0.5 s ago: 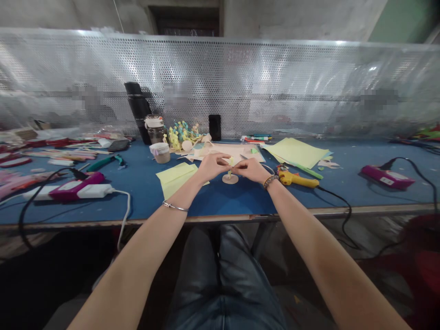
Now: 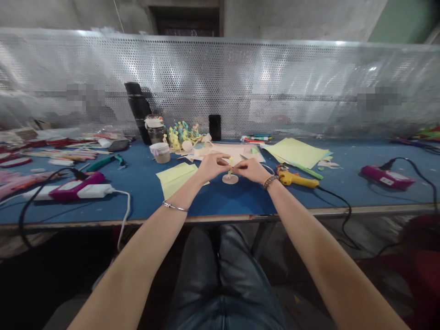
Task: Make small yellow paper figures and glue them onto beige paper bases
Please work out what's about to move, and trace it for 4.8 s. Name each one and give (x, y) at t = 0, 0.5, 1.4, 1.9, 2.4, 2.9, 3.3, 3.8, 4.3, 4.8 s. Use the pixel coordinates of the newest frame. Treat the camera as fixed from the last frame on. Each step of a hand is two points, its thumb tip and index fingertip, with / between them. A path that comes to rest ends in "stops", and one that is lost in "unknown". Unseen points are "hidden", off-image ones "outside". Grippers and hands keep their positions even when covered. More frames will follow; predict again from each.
left hand: (232, 168)/(231, 158) (230, 167)/(231, 158) (232, 170)/(232, 163) (232, 168)/(232, 165) stops
right hand: (233, 171)/(232, 172) (234, 170)/(232, 172) (236, 163)/(234, 164) stops

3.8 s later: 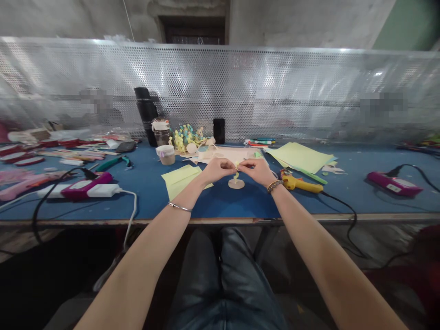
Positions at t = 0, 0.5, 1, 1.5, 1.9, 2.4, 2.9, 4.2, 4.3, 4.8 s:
yellow paper figure on round beige base: (236, 176) (236, 177) (235, 176) (234, 175) (240, 166) (231, 162) (237, 167) (236, 168) (236, 168) (240, 164)
left hand: (237, 172)/(236, 171) (237, 172)/(235, 171) (237, 174)/(236, 171) (237, 174)/(236, 173) (234, 160)/(240, 167) (232, 170)/(232, 163) (234, 168)/(233, 162) (235, 168)/(233, 162) (235, 169)/(233, 162) (235, 161)/(233, 157)
right hand: (238, 168)/(238, 169) (239, 168)/(237, 169) (238, 167)/(237, 169) (238, 167)/(237, 165) (249, 154)/(244, 154) (239, 165)/(239, 163) (235, 171)/(237, 171) (236, 171)/(236, 170) (236, 172)/(236, 171) (239, 169)/(240, 169)

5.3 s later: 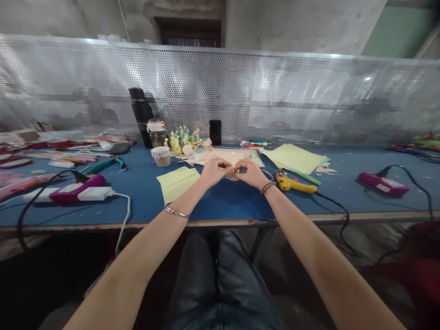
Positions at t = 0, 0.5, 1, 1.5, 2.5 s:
yellow paper figure on round beige base: (233, 170) (233, 170) (232, 171) (189, 145) (174, 155)
brown paper cup with white lid: (162, 157) (162, 157) (162, 157) (162, 157) (150, 155)
left hand: (232, 168)/(232, 169) (234, 168)/(231, 168) (233, 169)/(231, 169) (193, 141)/(191, 141) (176, 152)/(170, 149)
right hand: (235, 174)/(235, 173) (234, 174)/(234, 174) (233, 174)/(234, 174) (235, 162)/(234, 160) (238, 158)/(235, 155)

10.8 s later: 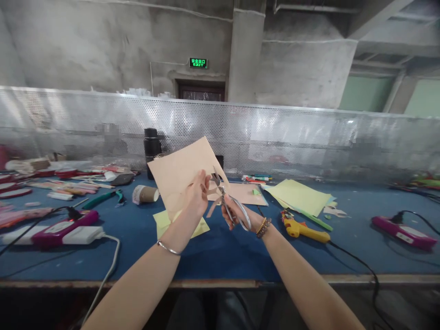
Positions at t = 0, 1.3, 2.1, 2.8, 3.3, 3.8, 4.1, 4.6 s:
beige paper sheet: (186, 178) (193, 179) (193, 179) (192, 180) (191, 180) (192, 180) (196, 180) (197, 180)
silver scissors: (226, 197) (229, 192) (229, 192) (230, 192) (230, 194) (231, 193) (234, 191) (235, 191)
left hand: (203, 172)/(203, 174) (213, 176)/(211, 180) (214, 175)/(214, 178) (212, 176)/(212, 180) (211, 175)/(211, 179) (212, 176)/(211, 178) (215, 177)/(214, 179) (215, 177)/(215, 179)
right hand: (226, 195)/(224, 214) (229, 191)/(225, 207) (227, 193)/(226, 210) (226, 194)/(229, 211) (226, 195)/(230, 210) (229, 192)/(230, 210) stops

